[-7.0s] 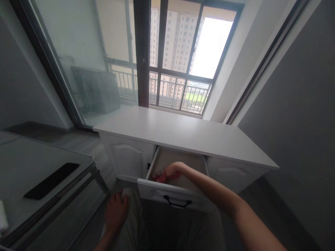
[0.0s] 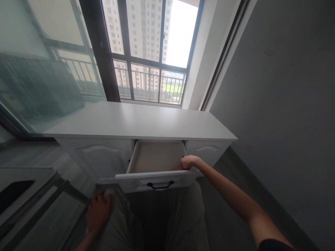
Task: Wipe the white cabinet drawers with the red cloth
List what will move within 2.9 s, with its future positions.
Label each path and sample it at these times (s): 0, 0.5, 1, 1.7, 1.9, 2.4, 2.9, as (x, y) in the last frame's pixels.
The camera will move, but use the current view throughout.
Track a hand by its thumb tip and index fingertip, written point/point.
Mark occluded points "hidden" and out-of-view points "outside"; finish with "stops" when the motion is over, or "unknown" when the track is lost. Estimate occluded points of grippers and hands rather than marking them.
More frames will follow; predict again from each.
red cloth: hidden (196, 161) (202, 174) (211, 194) (210, 195) (203, 189) (196, 195)
white drawer with black handle: (159, 182) (159, 182) (159, 182) (160, 180) (159, 181) (160, 162) (161, 148)

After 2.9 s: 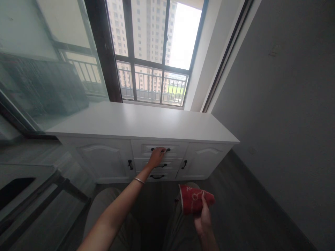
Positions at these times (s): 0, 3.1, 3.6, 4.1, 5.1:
red cloth: (195, 199) (178, 158) (183, 149) (192, 163) (197, 186)
left hand: (164, 151)/(165, 151) (109, 193)/(107, 190) (110, 192)/(106, 190) (109, 193)/(105, 190) (159, 177)/(160, 166)
right hand: (201, 193)/(199, 193) (176, 157)/(176, 159) (181, 146)/(181, 148) (197, 163)/(197, 160) (202, 187)/(201, 184)

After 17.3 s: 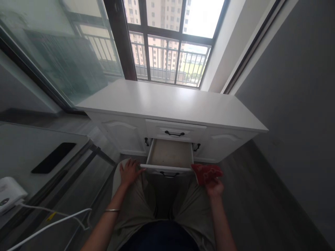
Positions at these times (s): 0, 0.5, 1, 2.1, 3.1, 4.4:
red cloth: (206, 173) (205, 172) (203, 173) (196, 176) (189, 143) (157, 146)
white drawer with black handle: (167, 172) (170, 164) (171, 156) (171, 147) stops
left hand: (142, 168)/(140, 163) (148, 158)/(143, 144) (145, 151)/(137, 145) (179, 150)/(176, 148) (122, 170)/(122, 166) (131, 166)/(131, 160)
right hand: (214, 178)/(214, 174) (212, 179)/(212, 175) (209, 176)/(210, 172) (203, 176)/(204, 173) (188, 140)/(190, 141) (160, 152)/(157, 146)

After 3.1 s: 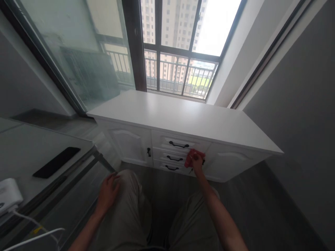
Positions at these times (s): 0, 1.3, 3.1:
red cloth: (193, 158) (159, 157) (193, 151)
left hand: (121, 181)/(121, 176) (130, 177)/(131, 171) (128, 176)/(129, 171)
right hand: (192, 154)/(194, 156) (161, 164)/(159, 157) (203, 147)/(202, 149)

